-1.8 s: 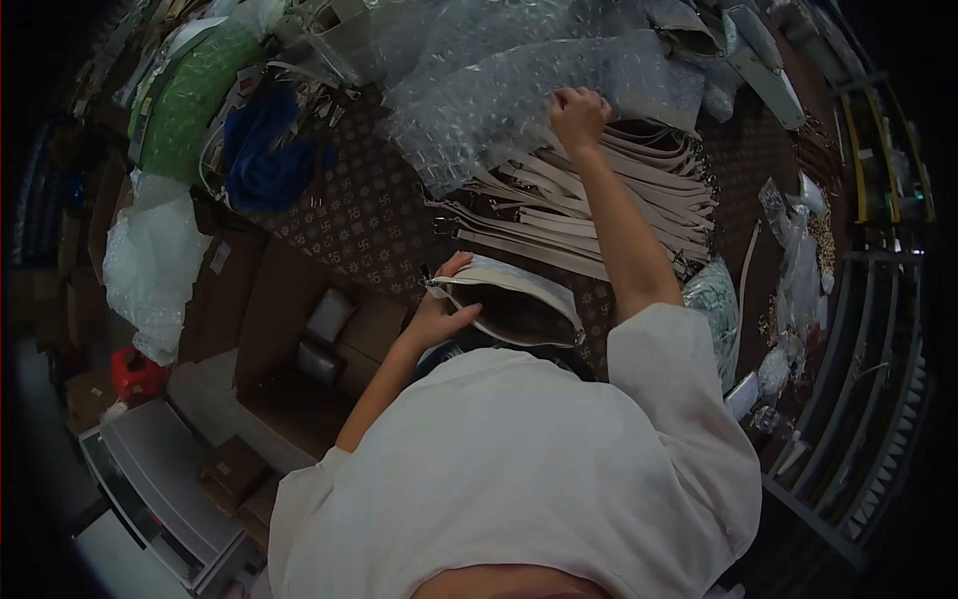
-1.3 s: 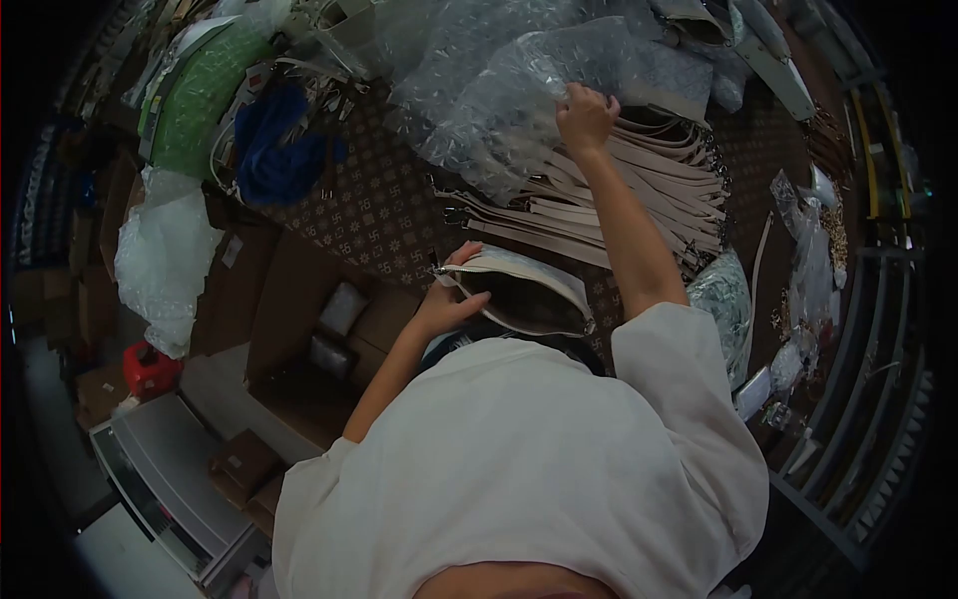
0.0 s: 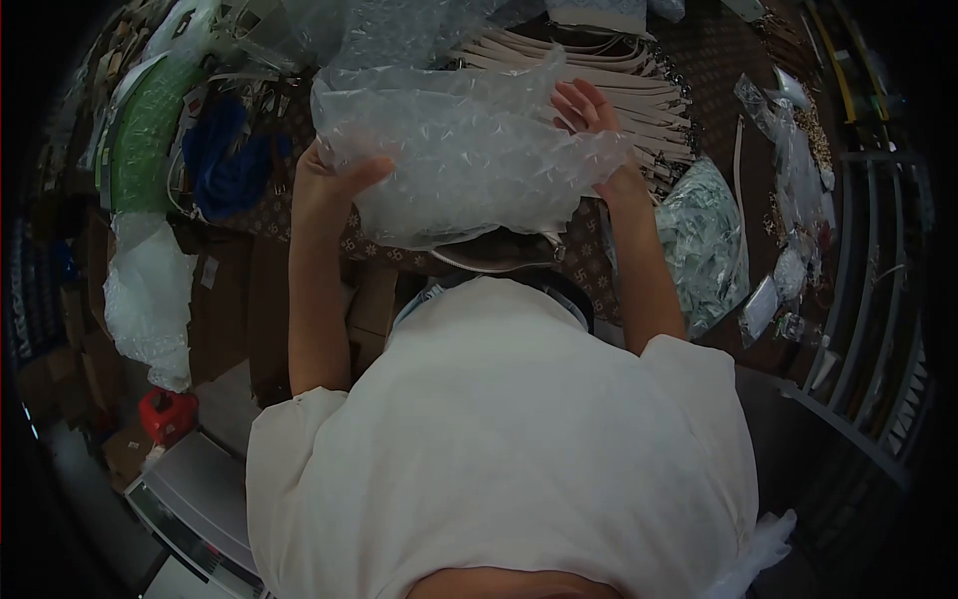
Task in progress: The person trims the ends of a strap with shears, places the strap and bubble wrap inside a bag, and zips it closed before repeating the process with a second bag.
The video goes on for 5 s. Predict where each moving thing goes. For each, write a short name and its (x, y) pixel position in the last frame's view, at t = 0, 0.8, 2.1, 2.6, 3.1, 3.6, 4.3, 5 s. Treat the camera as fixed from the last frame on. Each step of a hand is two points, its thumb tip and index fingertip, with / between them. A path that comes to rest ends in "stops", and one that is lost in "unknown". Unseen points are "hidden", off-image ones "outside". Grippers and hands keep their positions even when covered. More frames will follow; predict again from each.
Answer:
white patterned zip bag: (497, 249) (497, 249) (487, 231) (481, 233) (490, 245) stops
clear bubble wrap sheet: (457, 153) (502, 201) (488, 240) (515, 253) (491, 261) stops
beige strap with metal clasps: hidden hidden hidden hidden (556, 111) (500, 149) (469, 238) (454, 269)
left hand: (389, 164)/(374, 135) (454, 248)/(438, 218) (439, 253)/(447, 245) (464, 272)/(463, 271) (459, 225)/(463, 218) (461, 140)/(472, 130) (436, 258)/(453, 266) (441, 270)/(441, 276)
right hand: (599, 123)/(583, 77) (559, 262)/(559, 241) (536, 267)/(538, 263) (502, 204)/(491, 193) (560, 124)/(565, 119) (554, 118)/(559, 108) (646, 121)/(654, 123) (633, 152)/(634, 155)

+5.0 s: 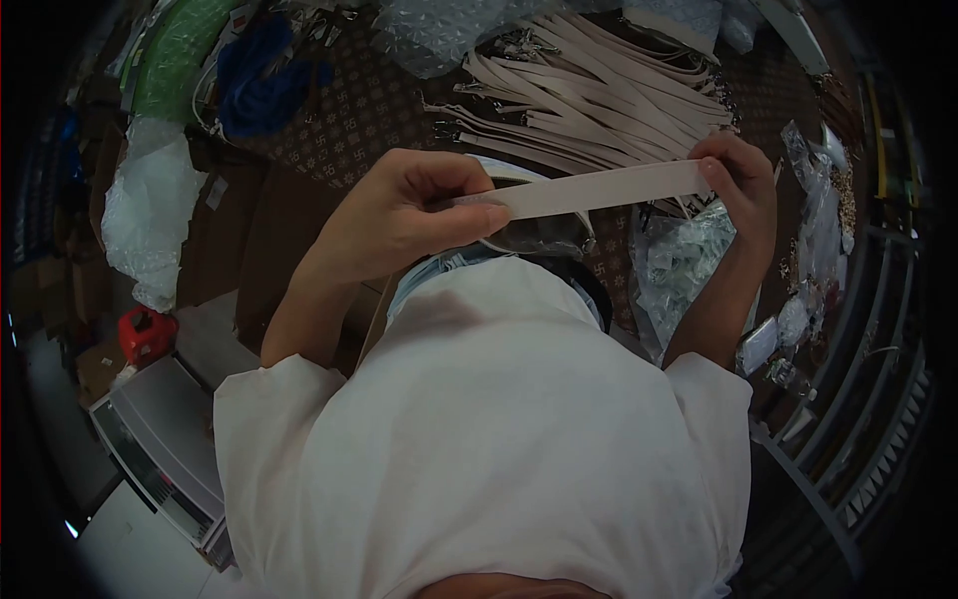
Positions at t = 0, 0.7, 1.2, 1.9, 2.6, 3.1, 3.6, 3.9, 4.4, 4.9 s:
beige strap with metal clasps: (596, 189) (791, 244) (778, 243) stops
beige strap with metal clasps: hidden hidden (613, 137) (625, 186) (611, 205) (570, 156) (517, 117) (556, 162) (580, 196) (683, 254)
black thread shears: (646, 209) (646, 209) (646, 209) (646, 209) (646, 209) (646, 209) (646, 209) (646, 209) (648, 213) (760, 264)
left hand: (500, 216)/(495, 225) (476, 163)/(483, 145) (488, 185)/(498, 169) (489, 207)/(495, 215) (489, 229)/(488, 235) (516, 145)/(509, 111) (495, 135)/(549, 132) (520, 188)/(561, 185) (548, 218)/(589, 217) (663, 268)/(677, 275)
right hand: (700, 157)/(699, 160) (791, 235)/(798, 242) (616, 145)/(619, 136) (760, 173)/(754, 176) (754, 188)/(741, 189) (585, 208)/(579, 215) (631, 157)/(615, 165) (631, 204)/(652, 204) (638, 213)/(650, 215) (757, 273)/(757, 250)

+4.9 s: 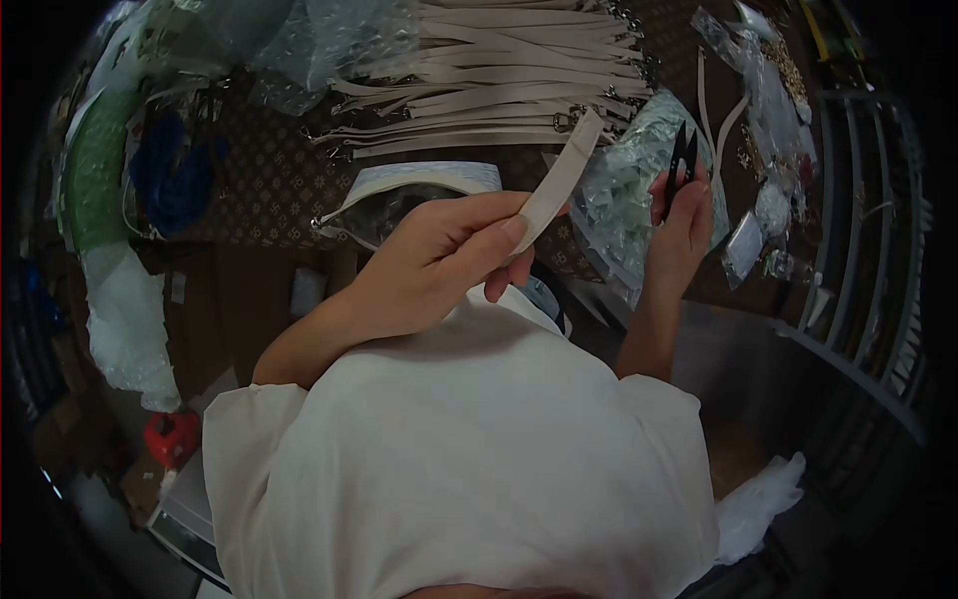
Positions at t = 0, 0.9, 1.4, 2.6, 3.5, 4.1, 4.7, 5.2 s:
beige strap with metal clasps: (551, 195) (584, 221) (587, 210) (585, 211) (631, 197) (590, 168) (580, 166) (578, 168)
black thread shears: (681, 165) (601, 243) (616, 223) (610, 224) (758, 176) (695, 165) (638, 195) (611, 204)
left hand: (522, 223)/(559, 219) (567, 235)/(581, 250) (561, 231)/(593, 194) (557, 236)/(590, 195) (610, 215)/(618, 243) (594, 197)/(611, 214) (580, 196)/(600, 224) (574, 194)/(599, 212)
right hand: (686, 175)/(679, 149) (599, 266)/(620, 228) (607, 251)/(636, 211) (606, 248)/(628, 213) (729, 131)/(698, 124) (659, 172)/(629, 152) (639, 216)/(657, 169) (611, 232)/(632, 186)

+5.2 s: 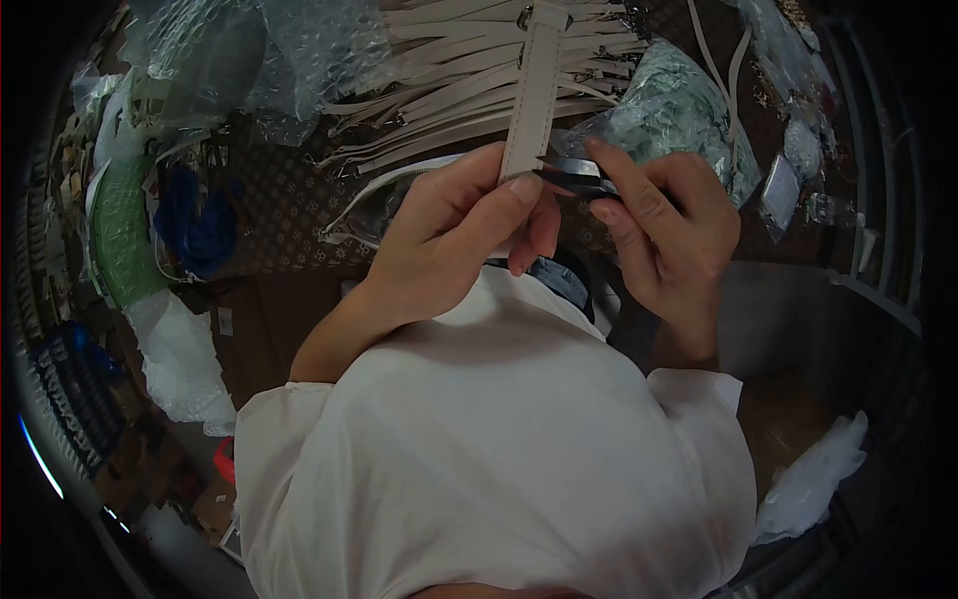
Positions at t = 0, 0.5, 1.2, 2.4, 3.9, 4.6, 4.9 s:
beige strap with metal clasps: (525, 147) (529, 150) (532, 151) (511, 146) (411, 194) (444, 176) (222, 127)
black thread shears: (581, 177) (577, 185) (579, 185) (583, 129) (564, 143) stops
left hand: (524, 177)/(564, 190) (531, 186)/(564, 201) (534, 185)/(567, 200) (520, 179)/(559, 191) (212, 162)/(225, 132) (388, 261)/(419, 272) (126, 288)/(123, 294)
right hand: (591, 207)/(596, 152) (591, 212)/(598, 158) (596, 213)/(602, 157) (582, 132)/(590, 113) (572, 250)/(552, 170) (525, 137)/(504, 89) (525, 84)/(516, 65)

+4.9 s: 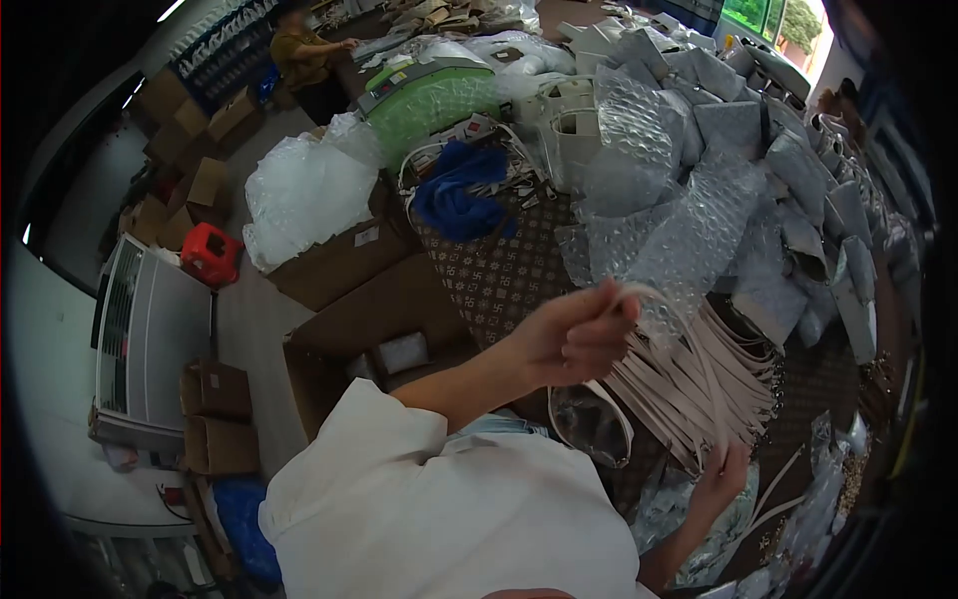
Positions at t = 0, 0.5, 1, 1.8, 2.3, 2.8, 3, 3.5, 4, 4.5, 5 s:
white patterned zip bag: (590, 419) (590, 419) (590, 419) (589, 402) (590, 395) (597, 409) (580, 400) (590, 409) (599, 413) (598, 416) (590, 407)
beige strap with metal clasps: (681, 322) (646, 459) (639, 410) (593, 434) hidden hidden hidden hidden hidden hidden hidden
left hand: (600, 281)/(628, 307) (630, 461)/(608, 469) (621, 376)/(638, 394) (579, 447)/(576, 436) (595, 433)/(603, 429) (600, 422)/(605, 411) (564, 370)/(566, 353) (538, 379)/(548, 373) (555, 401)/(563, 385) (542, 405)/(539, 399) (527, 411)/(523, 416)
right hand: (720, 447)/(725, 436) (666, 462)/(671, 451) (662, 422)/(651, 415) (620, 432)/(627, 419) (628, 428)/(630, 420) (624, 434)/(623, 422) (597, 405)/(599, 394) (568, 424)/(572, 422) (554, 402)/(555, 394) (550, 404)/(552, 404) (545, 418)/(552, 418)

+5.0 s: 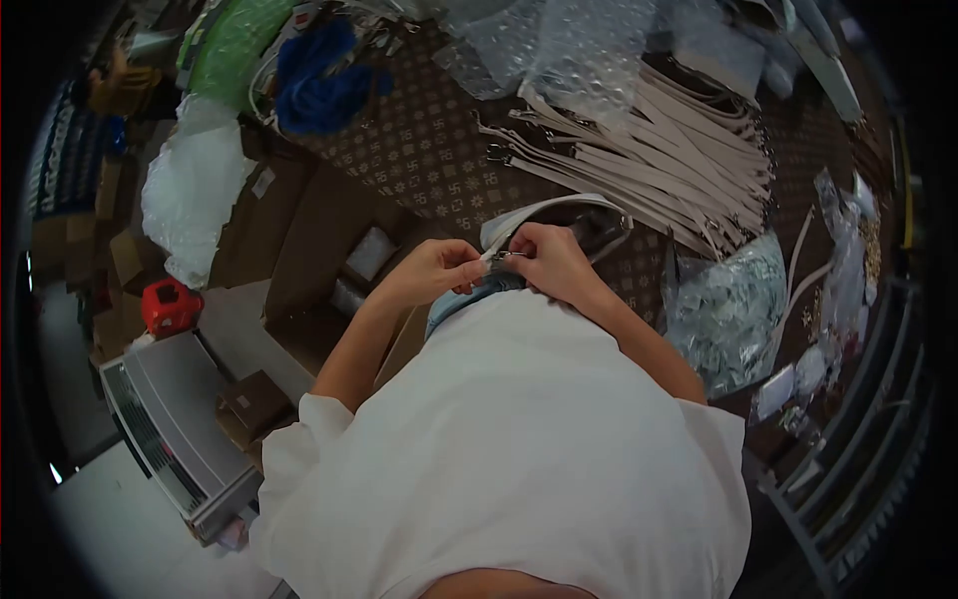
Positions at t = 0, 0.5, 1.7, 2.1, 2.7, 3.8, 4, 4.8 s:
white patterned zip bag: (557, 228) (567, 228) (465, 203) (349, 256) hidden hidden hidden hidden
white patterned zip bag: (718, 57) (718, 57) (718, 57) (718, 57) (718, 57) (655, 134) (624, 206) (620, 242)
long clear bubble wrap sheet: (591, 52) (591, 52) (591, 52) (591, 52) outside (551, 49) stops
left hand: (484, 267)/(484, 273) (497, 270)/(492, 283) (403, 177)/(434, 147) (333, 298)/(343, 281) (538, 7)/outside (565, 56)/(581, 49) (565, 197)/(582, 190) (564, 229)/(593, 207)
right hand: (510, 264)/(518, 260) (558, 239)/(566, 236) (374, 217)/(367, 143) (433, 172)/(438, 135) (657, 55)/(685, 46) (660, 194)/(663, 185) (610, 248)/(612, 245) (717, 319)/(727, 326)

